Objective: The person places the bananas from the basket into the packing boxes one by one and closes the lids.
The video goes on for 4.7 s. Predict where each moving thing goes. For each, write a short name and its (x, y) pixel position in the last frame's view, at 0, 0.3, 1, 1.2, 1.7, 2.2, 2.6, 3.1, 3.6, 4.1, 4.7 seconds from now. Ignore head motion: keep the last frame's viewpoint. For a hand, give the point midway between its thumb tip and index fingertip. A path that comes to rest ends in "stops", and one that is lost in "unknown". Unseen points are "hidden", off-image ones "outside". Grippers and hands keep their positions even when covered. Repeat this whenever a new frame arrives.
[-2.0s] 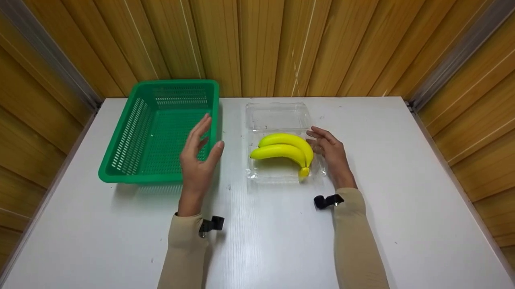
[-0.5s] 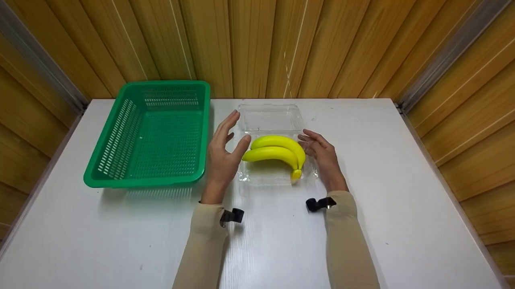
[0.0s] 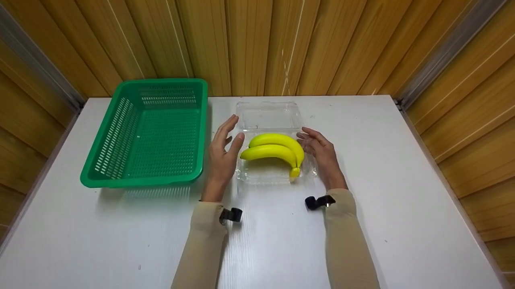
left hand: (244, 127) (243, 130) (242, 137) stops

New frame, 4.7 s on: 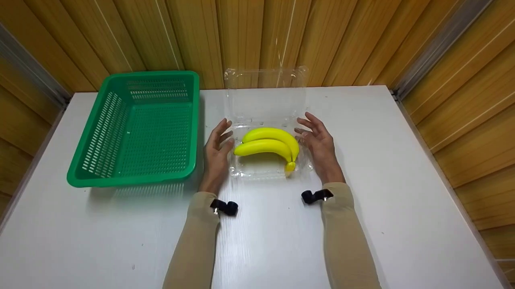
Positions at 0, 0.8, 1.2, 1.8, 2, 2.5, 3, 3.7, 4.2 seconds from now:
clear plastic clamshell box: (268, 129) (270, 136) (270, 141) (271, 147) stops
left hand: (233, 132) (233, 131) (234, 133) (234, 134) (235, 135) (232, 138) (232, 142) (234, 148) (235, 150)
right hand: (308, 126) (306, 127) (305, 129) (305, 131) (305, 129) (305, 130) (309, 134) (311, 139) (313, 143)

